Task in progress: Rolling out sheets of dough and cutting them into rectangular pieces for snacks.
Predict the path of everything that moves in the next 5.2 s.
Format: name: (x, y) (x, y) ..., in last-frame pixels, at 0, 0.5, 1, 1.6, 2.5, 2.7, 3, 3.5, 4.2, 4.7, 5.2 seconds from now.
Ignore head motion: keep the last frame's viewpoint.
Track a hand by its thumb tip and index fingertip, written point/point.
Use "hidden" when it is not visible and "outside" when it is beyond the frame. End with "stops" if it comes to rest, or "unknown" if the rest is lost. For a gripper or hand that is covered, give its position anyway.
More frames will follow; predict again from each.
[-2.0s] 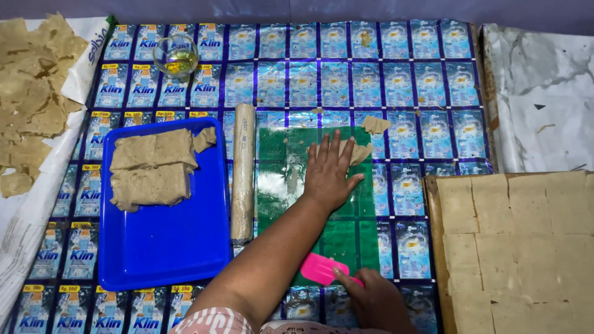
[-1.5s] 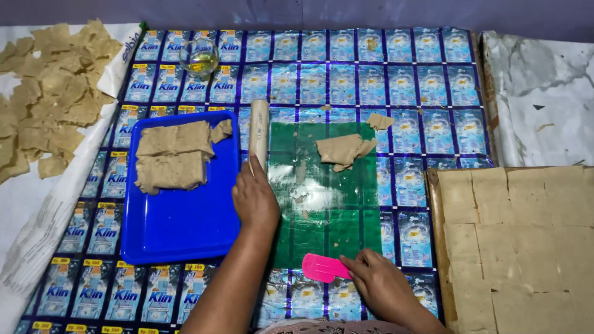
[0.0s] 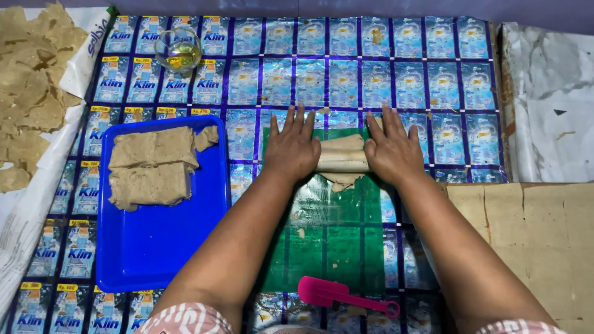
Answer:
cream pipe rolling pin: (342, 162) (336, 183) (341, 159) (342, 191) (342, 193) (339, 187) (340, 195) (343, 166) (338, 199) (338, 180) (339, 174)
left hand: (317, 137)/(311, 110) (315, 186)/(306, 157) (312, 133)/(305, 107) (319, 194)/(310, 163) (308, 177)/(303, 149) (314, 171)/(311, 152) (313, 180)/(307, 156) (309, 131)/(297, 100) (309, 200)/(303, 173) (312, 155)/(302, 129) (305, 150)/(299, 115)
right hand: (370, 141)/(371, 113) (366, 191)/(385, 160) (368, 133)/(377, 107) (367, 204)/(375, 168) (378, 211)/(380, 179) (369, 190)/(379, 162) (370, 203)/(381, 173) (368, 131)/(380, 103) (366, 208)/(385, 176) (367, 161)/(378, 138) (360, 145)/(371, 116)

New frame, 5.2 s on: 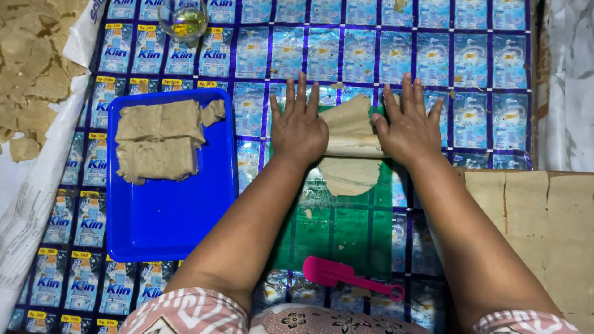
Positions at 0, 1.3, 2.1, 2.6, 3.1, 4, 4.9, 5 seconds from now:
cream pipe rolling pin: (350, 146) (350, 153) (368, 142) (352, 185) (351, 182) (349, 187) (347, 196) (343, 193)
left hand: (316, 120)/(310, 82) (323, 123)/(314, 98) (336, 200)/(333, 193) (298, 166)/(296, 145) (325, 162)/(319, 136) (323, 180)/(318, 152) (319, 194)/(318, 165) (317, 188)/(317, 159)
right hand: (374, 115)/(387, 85) (376, 125)/(385, 96) (386, 173)/(403, 148) (379, 203)/(389, 175) (370, 177)/(382, 151) (370, 192)/(393, 159) (377, 216)/(377, 184) (368, 231)/(372, 199)

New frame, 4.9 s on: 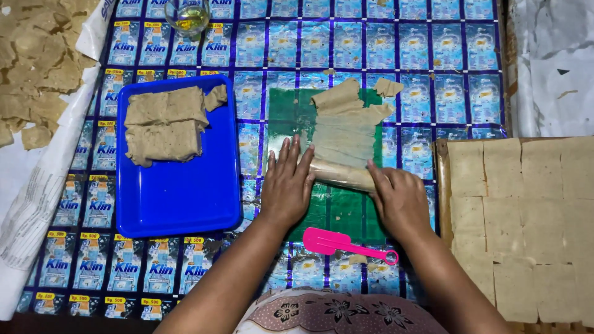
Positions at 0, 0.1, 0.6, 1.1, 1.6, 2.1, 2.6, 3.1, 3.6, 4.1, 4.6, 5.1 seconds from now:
cream pipe rolling pin: (341, 175) (337, 172) (357, 186) (327, 160) (335, 120) (327, 149) (335, 111) (334, 150) (286, 123) (266, 135) stops
pink plastic spatula: (350, 247) (350, 247) (350, 247) (350, 247) (350, 247) (350, 247) (350, 247) (350, 247) (359, 230) (426, 118) (410, 112) (382, 109)
left hand: (313, 175)/(311, 146) (310, 168)/(309, 139) (363, 147)/(365, 122) (312, 163)/(308, 140) (320, 78)/(308, 50) (316, 148)/(303, 117) (320, 72)/(302, 37) (320, 164)/(310, 133) (293, 164)/(268, 144) (276, 178)/(255, 152) (277, 177)/(260, 152) (278, 177)/(261, 151)
right hand: (371, 194)/(370, 162) (362, 208)/(365, 176) (356, 231)/(383, 199) (363, 173)/(364, 142) (364, 83)/(375, 56) (353, 161)/(380, 127) (360, 77)/(378, 48) (355, 187)/(376, 150) (359, 237)/(351, 222) (411, 122)/(411, 117) (393, 116)/(396, 114) (367, 115)/(371, 113)

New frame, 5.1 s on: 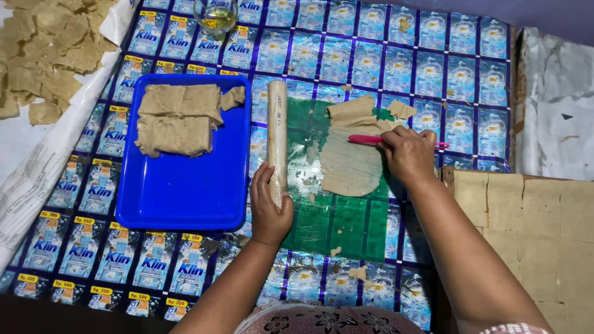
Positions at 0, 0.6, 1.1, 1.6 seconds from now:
pink plastic spatula: (398, 142) (386, 140) (440, 194) (423, 209)
right hand: (380, 144)/(384, 143) (369, 142)/(373, 139) (421, 191)/(424, 188) (403, 205)/(406, 202)

